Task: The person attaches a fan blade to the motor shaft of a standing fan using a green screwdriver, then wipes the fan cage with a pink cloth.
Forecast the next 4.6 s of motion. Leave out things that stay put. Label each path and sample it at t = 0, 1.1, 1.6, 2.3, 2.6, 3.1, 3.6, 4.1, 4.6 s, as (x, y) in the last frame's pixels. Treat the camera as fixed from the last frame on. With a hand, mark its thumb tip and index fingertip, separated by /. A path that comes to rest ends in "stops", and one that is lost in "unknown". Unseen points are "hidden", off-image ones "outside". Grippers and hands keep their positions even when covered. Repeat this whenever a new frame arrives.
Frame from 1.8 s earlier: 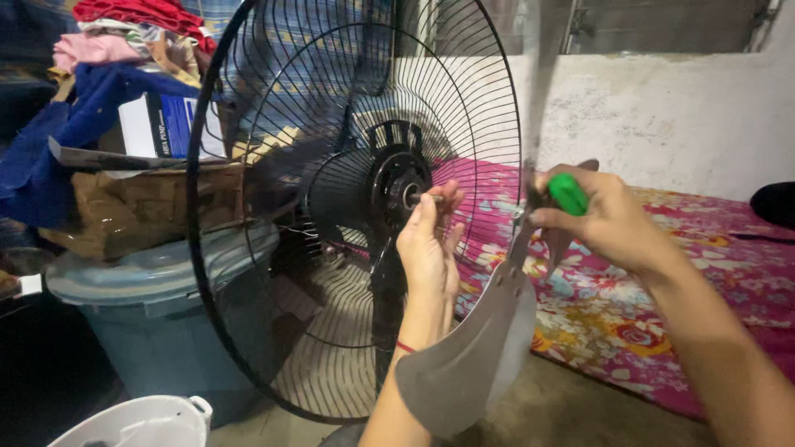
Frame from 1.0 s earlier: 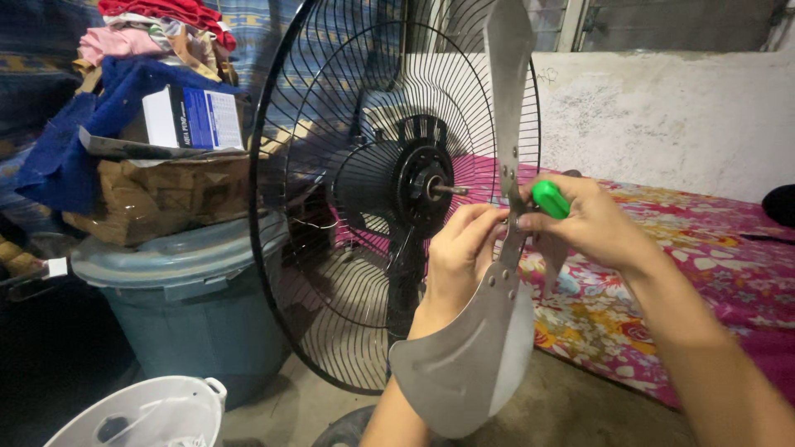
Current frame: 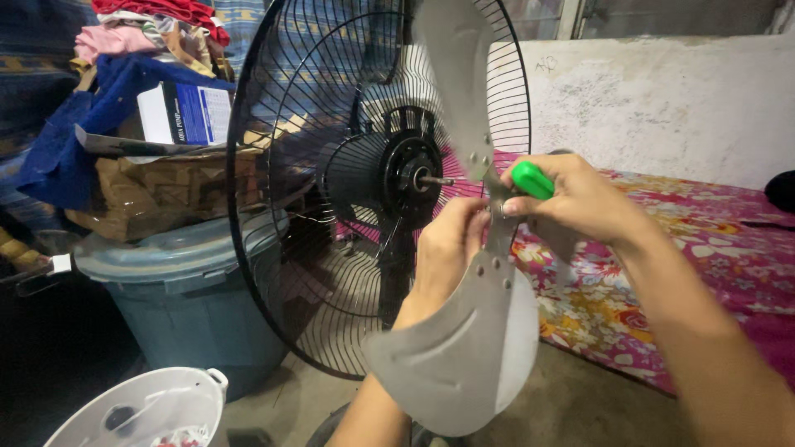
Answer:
three-bladed metal fan blade: (502, 206) (506, 250) (504, 247) (502, 246) (500, 246) (498, 251) (505, 264) (501, 256) (499, 256)
green-handled screwdriver: (534, 183) (545, 172) (527, 185) (532, 180) (527, 184) (519, 189) (539, 194) (528, 189) (515, 190)
left hand: (484, 214)/(483, 202) (497, 258)/(502, 238) (495, 256)/(501, 237) (494, 253)/(498, 237) (492, 251)/(495, 237) (491, 256)/(496, 242) (495, 269)/(499, 249) (492, 267)/(496, 251) (487, 263)/(492, 252)
right hand: (509, 211)/(507, 194) (529, 154)/(554, 108) (502, 171)/(519, 109) (497, 160)/(539, 103) (486, 170)/(534, 124) (496, 147)/(532, 120) (546, 164)/(544, 145) (526, 149)/(525, 127) (523, 146)/(530, 106)

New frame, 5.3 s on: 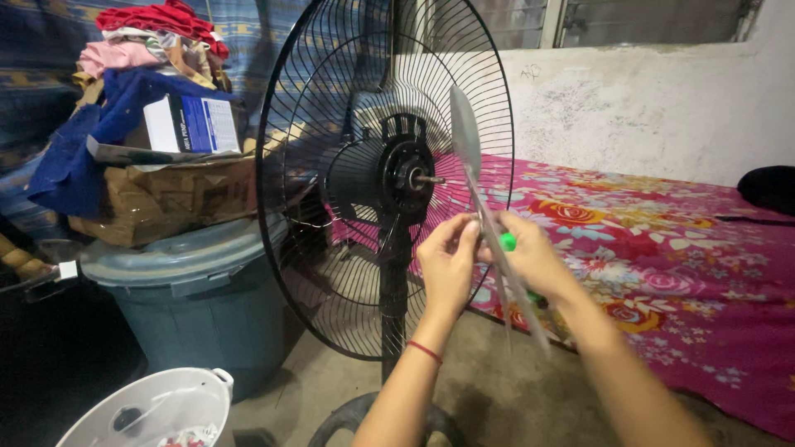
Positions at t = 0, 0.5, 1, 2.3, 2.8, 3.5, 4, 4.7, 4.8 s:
three-bladed metal fan blade: (487, 226) (544, 191) (531, 181) (450, 180) (452, 178) (466, 185) (457, 180) (465, 186) (465, 189)
green-handled screwdriver: (512, 248) (557, 258) (564, 250) (479, 186) (480, 185) (495, 191) (485, 186) (491, 193) (491, 195)
left hand: (474, 227)/(476, 219) (468, 211)/(479, 204) (457, 209)/(466, 197) (404, 198)/(411, 191) (410, 202)/(419, 200) (406, 198)/(416, 194) (409, 199)/(418, 195) (404, 209)/(416, 206) (406, 216)/(421, 213)
right hand: (474, 252)/(478, 229) (538, 217)/(524, 182) (537, 206)/(533, 169) (457, 202)/(458, 161) (454, 197)/(456, 159) (467, 205)/(469, 168) (460, 199)/(460, 160) (468, 205)/(471, 168) (468, 204)/(471, 169)

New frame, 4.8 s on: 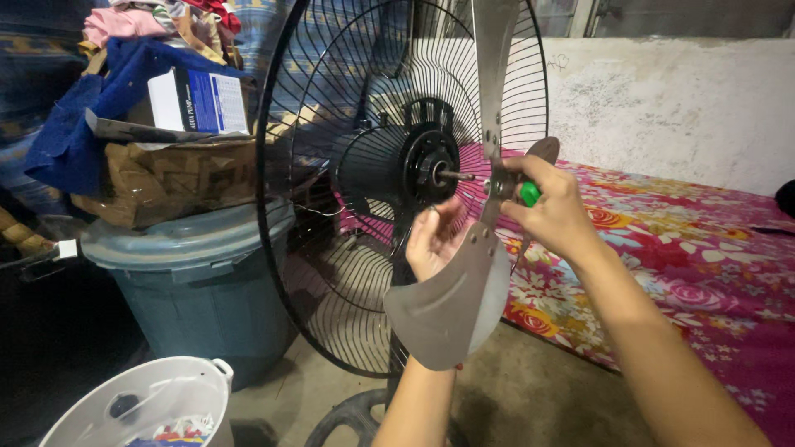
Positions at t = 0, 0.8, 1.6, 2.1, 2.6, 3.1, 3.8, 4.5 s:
three-bladed metal fan blade: (499, 186) (498, 178) (489, 175) (491, 172) (489, 172) (487, 173) (500, 183) (489, 178)
green-handled screwdriver: (529, 195) (530, 186) (525, 178) (529, 176) (524, 178) (519, 178) (533, 187) hidden
left hand: (430, 215)/(447, 212) (438, 170)/(454, 193) (452, 175)/(471, 172) stops
right hand: (501, 204)/(507, 164) (501, 197)/(502, 157) (497, 191)/(492, 148) (502, 192)/(499, 151) (497, 192)/(494, 151) (496, 193)/(487, 152) (505, 196)/(505, 158) (501, 183)/(483, 150)

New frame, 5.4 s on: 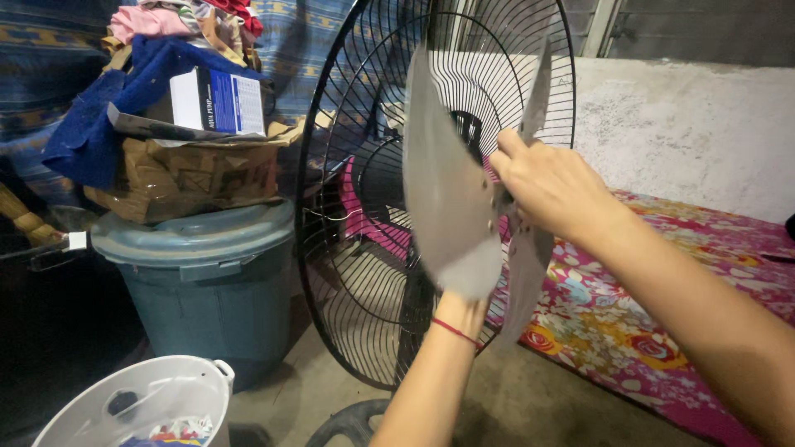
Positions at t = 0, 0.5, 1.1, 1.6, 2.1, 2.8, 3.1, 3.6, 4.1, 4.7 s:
green-handled screwdriver: hidden (530, 178) (555, 253) (555, 253) (590, 239) (560, 194) (567, 263) (584, 250) (589, 257) (591, 240)
left hand: (478, 187)/(489, 186) (492, 199)/(501, 197) (476, 197)/(496, 191) (474, 191)/(494, 185) (479, 197)/(498, 194) (467, 195)/(481, 194) (468, 194)/(483, 192) (462, 198)/(479, 197) (468, 193)/(485, 194) (474, 189)/(495, 189)
right hand: (531, 200)/(506, 167) (526, 176)/(519, 140) (511, 207)/(519, 161) (511, 209)/(504, 167) (517, 206)/(492, 170) (515, 195)/(533, 181) (514, 198)/(512, 200) (513, 199)/(501, 193) (519, 202)/(517, 199) (524, 201)/(510, 188)

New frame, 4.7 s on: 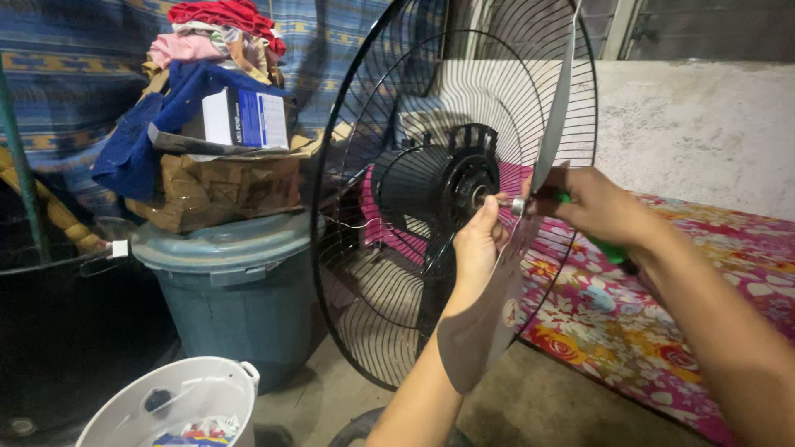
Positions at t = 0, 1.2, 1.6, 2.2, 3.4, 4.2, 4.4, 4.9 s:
three-bladed metal fan blade: (528, 207) (523, 212) (523, 212) (522, 211) (532, 209) (559, 194) (579, 191) (623, 259)
green-handled screwdriver: (609, 248) hidden (564, 204) (590, 282) (613, 273) (674, 267) (694, 265) (696, 336)
left hand: (490, 199)/(511, 198) (491, 197)/(515, 193) (488, 202)/(508, 199) (488, 204)/(509, 201) (475, 268)/(478, 258) (526, 247)/(536, 232) (529, 245)/(532, 260) (609, 266)/(595, 228)
right hand: (540, 210)/(526, 197) (535, 214)/(532, 195) (529, 206)/(545, 188) (517, 210)/(530, 185) (520, 188)/(546, 201) (553, 164)/(569, 171) (579, 158)/(592, 166) (628, 229)/(598, 233)

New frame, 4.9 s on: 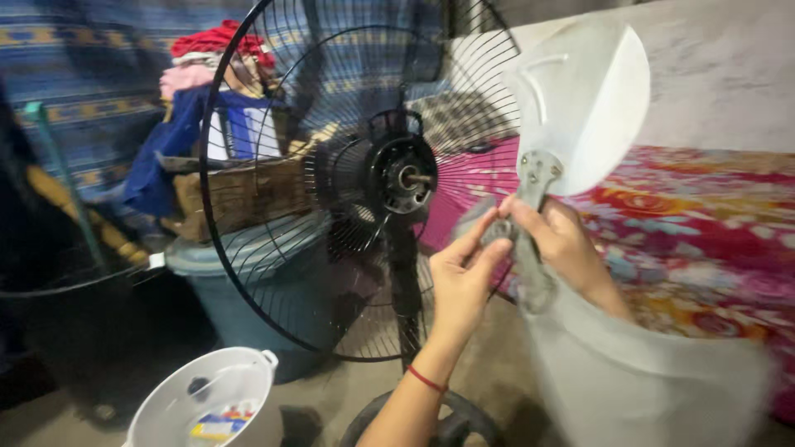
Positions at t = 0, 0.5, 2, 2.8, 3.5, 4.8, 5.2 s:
three-bladed metal fan blade: (522, 231) (574, 316) (543, 333) (503, 304) (452, 215) (437, 187) (436, 191)
green-handled screwdriver: (555, 300) (565, 368) hidden (516, 376) (509, 311) (501, 246) (491, 243)
left hand: (507, 240)/(496, 204) (553, 341)/(545, 317) (494, 381)/(470, 370) (472, 339)/(461, 319) (429, 221)/(438, 212) (425, 184)/(441, 178) (430, 187)/(447, 180)
right hand: (516, 202)/(502, 208) (628, 276)/(561, 267) (645, 272)/(538, 260) (589, 248)/(515, 248) (430, 223)/(440, 197) (431, 186)/(438, 172) (430, 191)/(435, 175)

